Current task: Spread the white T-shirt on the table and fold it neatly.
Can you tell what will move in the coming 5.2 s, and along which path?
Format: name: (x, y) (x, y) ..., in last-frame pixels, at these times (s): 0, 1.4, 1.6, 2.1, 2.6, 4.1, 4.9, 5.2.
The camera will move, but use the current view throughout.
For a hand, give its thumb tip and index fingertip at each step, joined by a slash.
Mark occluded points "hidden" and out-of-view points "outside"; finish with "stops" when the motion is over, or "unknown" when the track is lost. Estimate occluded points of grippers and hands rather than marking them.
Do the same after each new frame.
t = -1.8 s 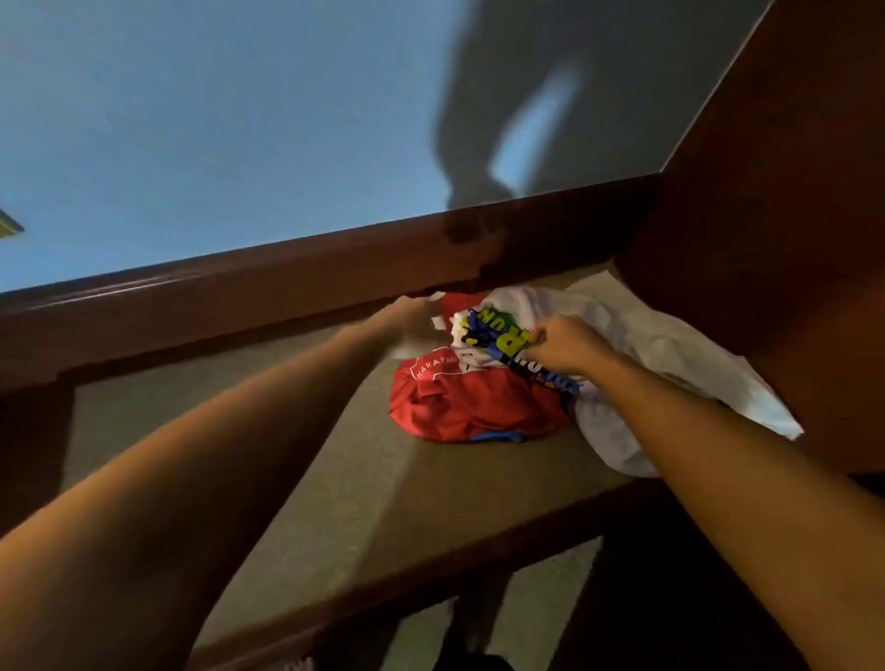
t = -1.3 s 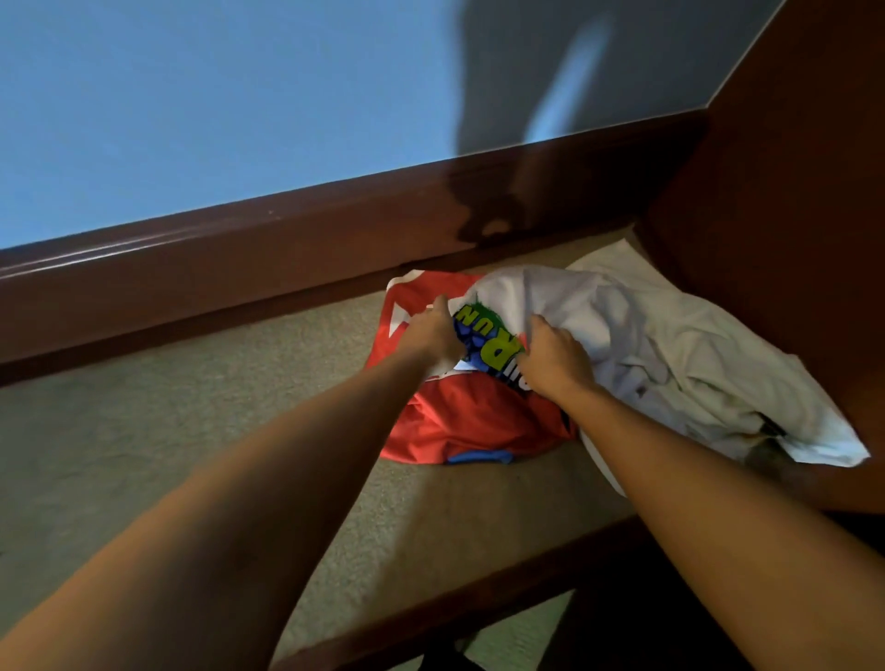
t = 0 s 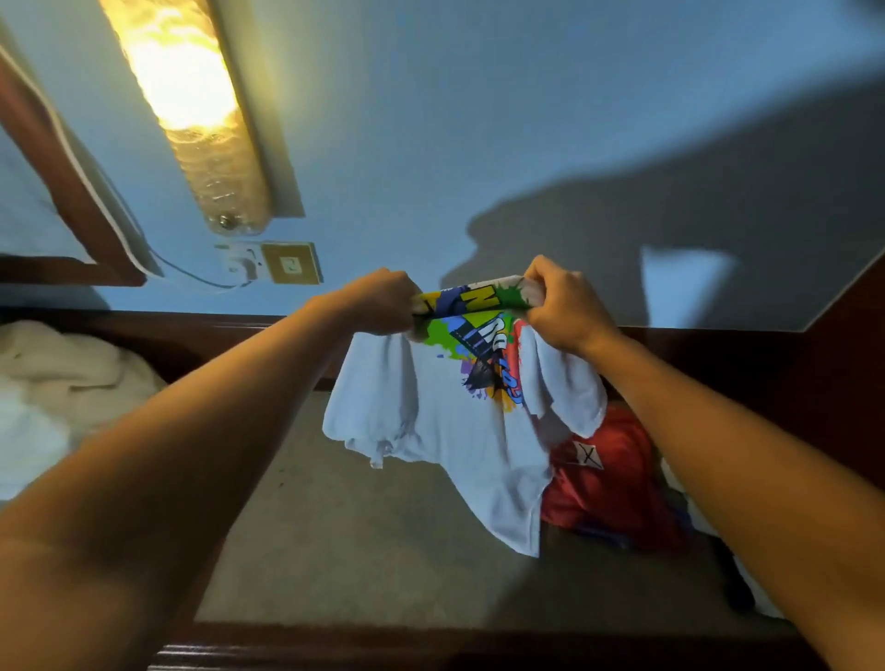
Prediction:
white T-shirt with colorful print: (470, 387) (412, 488) (411, 494) (417, 476) (418, 475) (424, 528) (419, 514) (425, 519)
red shirt with blue trim: (608, 477) (608, 477) (608, 477) (593, 454) (609, 458) (668, 468) stops
left hand: (408, 328)/(402, 325) (396, 577)/(408, 551) (385, 585)/(390, 573) (516, 467)/(514, 453) (543, 480)/(535, 446) (440, 470)/(437, 467) (439, 428)/(431, 432) (457, 442)/(451, 427)
right hand: (517, 307)/(536, 298) (438, 583)/(455, 567) (420, 616)/(439, 607) (550, 501)/(562, 460) (584, 479)/(586, 456) (466, 462)/(476, 471) (472, 420)/(484, 438) (490, 439)/(497, 439)

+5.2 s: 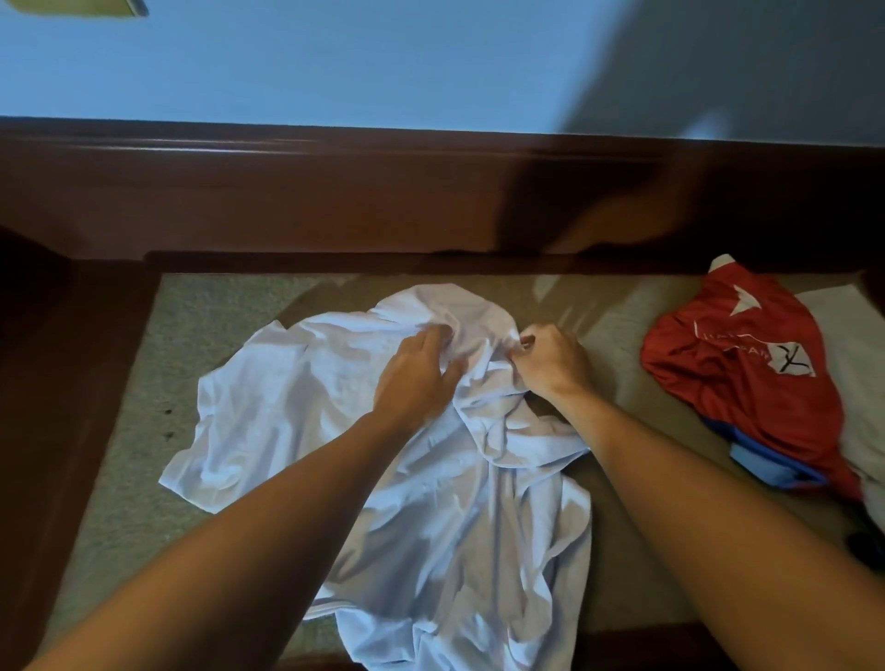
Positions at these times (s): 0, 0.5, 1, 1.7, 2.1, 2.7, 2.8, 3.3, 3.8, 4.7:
white T-shirt with colorful print: (415, 470) (431, 453) (404, 370) (407, 399) (413, 398) (415, 402) (421, 403) (407, 416) (428, 453) (413, 416)
red shirt with blue trim: (750, 371) (750, 371) (750, 371) (750, 371) (771, 359) (783, 347) stops
left hand: (460, 354)/(448, 328) (495, 324)/(488, 311) (551, 344)/(536, 310) (602, 385)/(590, 344) (620, 387)/(605, 361) (609, 384)/(602, 370) (617, 378)/(609, 372) (556, 342)/(557, 336) (306, 354)/(282, 339) (247, 302)/(239, 287)
right hand: (510, 343)/(519, 342) (593, 318)/(606, 301) (609, 290)/(621, 290) (632, 341)/(650, 348) (715, 374)/(729, 365) (628, 371)/(641, 371) (640, 360)/(646, 365) (626, 368)/(630, 342) (425, 316)/(413, 312) (424, 312)/(435, 289)

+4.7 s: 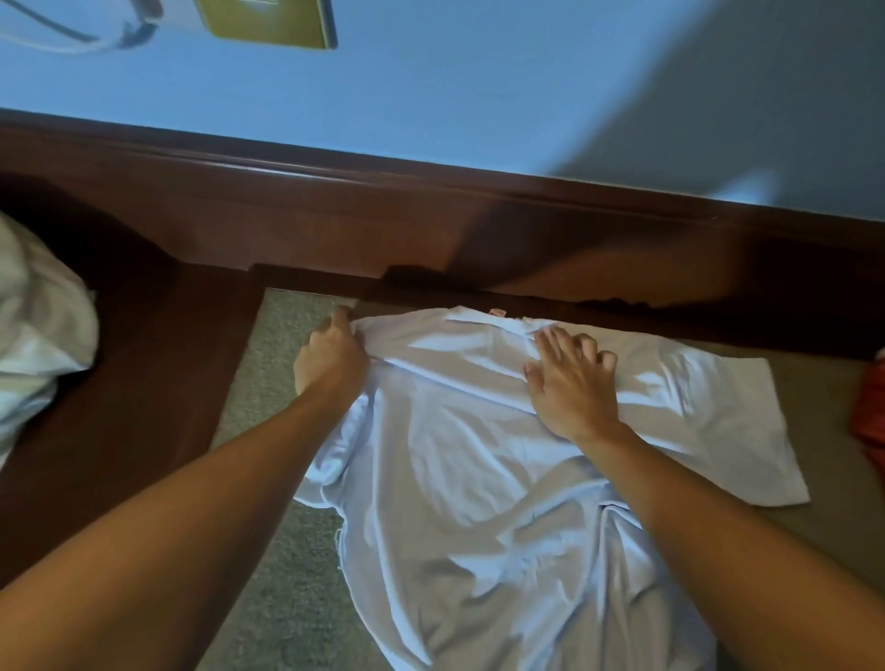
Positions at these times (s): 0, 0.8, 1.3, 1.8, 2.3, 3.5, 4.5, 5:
white T-shirt with colorful print: (512, 477) (457, 510) (438, 504) (488, 492) (529, 576) (515, 637) (533, 661) (530, 642)
left hand: (355, 332)/(346, 314) (252, 384)/(240, 373) (241, 344)/(208, 324) (466, 608)/(436, 585) outside outside outside outside
right hand: (531, 365)/(543, 340) (332, 351)/(336, 342) (334, 341)/(333, 308) (511, 564)/(517, 549) outside outside outside outside

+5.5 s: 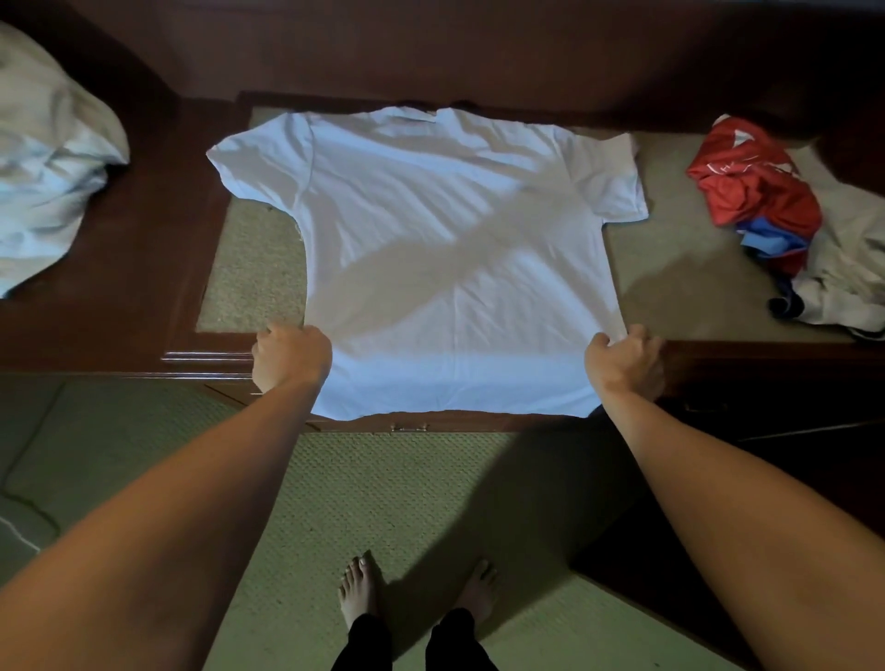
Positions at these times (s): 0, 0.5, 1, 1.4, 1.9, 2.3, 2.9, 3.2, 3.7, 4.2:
white T-shirt with colorful print: (449, 256) (455, 252) (426, 245) (419, 235) (426, 225) (432, 222) (410, 217) (398, 218) (385, 217) (398, 225)
left hand: (304, 333)/(288, 342) (306, 320)/(288, 319) (299, 159)/(302, 170) (321, 106)/(321, 108) (395, 105)/(390, 112) (391, 96)/(386, 108) (213, 143)/(195, 154) (209, 135)/(201, 150) (220, 153)/(206, 168) (210, 141)/(192, 152)
right hand: (607, 338)/(634, 337) (587, 309)/(604, 300) (473, 161)/(475, 165) (453, 98)/(462, 94) (456, 115)/(465, 119) (463, 104)/(479, 105) (308, 117)/(311, 120) (308, 112)/(313, 114) (269, 149)/(288, 149) (281, 135)/(290, 135)

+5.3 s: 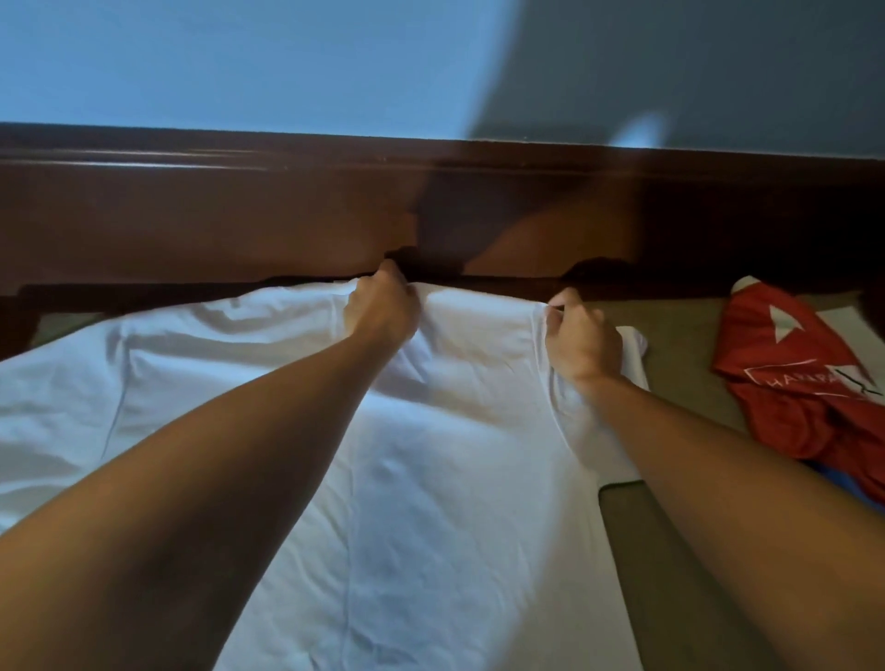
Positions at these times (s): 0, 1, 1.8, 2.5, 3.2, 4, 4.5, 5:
white T-shirt with colorful print: (359, 491) (384, 461) (368, 550) (352, 537) (349, 559) (298, 595) (282, 609) outside
left hand: (399, 286)/(396, 282) (580, 396)/(557, 339) (434, 410)/(407, 363) (604, 501)/(578, 473) (608, 537)/(587, 547) (483, 562)/(492, 584) outside outside
right hand: (558, 307)/(563, 309) (646, 334)/(650, 314) (528, 414)/(540, 361) (642, 395)/(672, 381) (628, 352)/(632, 343) (452, 452)/(455, 440) outside outside

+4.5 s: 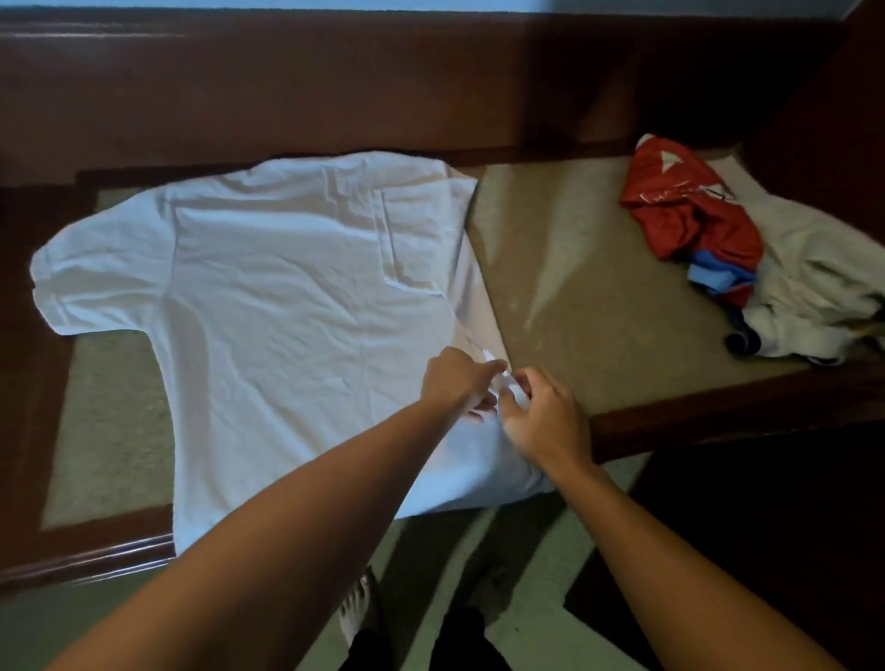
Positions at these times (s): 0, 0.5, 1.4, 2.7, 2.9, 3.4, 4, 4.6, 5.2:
white T-shirt with colorful print: (318, 339) (327, 353) (306, 362) (341, 337) (335, 327) (321, 328) (312, 331) (311, 336) (323, 321)
left hand: (503, 364)/(492, 387) (507, 418)/(498, 436) (402, 432)/(397, 436) (384, 192)/(386, 180) (348, 170)/(354, 172) (281, 191)/(287, 179) (247, 207)/(260, 194) (334, 178)/(332, 172) (365, 179)/(361, 180)
right hand: (502, 387)/(512, 393) (502, 460)/(514, 450) (410, 524)/(420, 498) (461, 192)/(457, 200) (438, 152)/(427, 163) (415, 172)/(412, 165) (391, 156)/(393, 156) (415, 169)/(423, 178) (407, 161)/(411, 162)

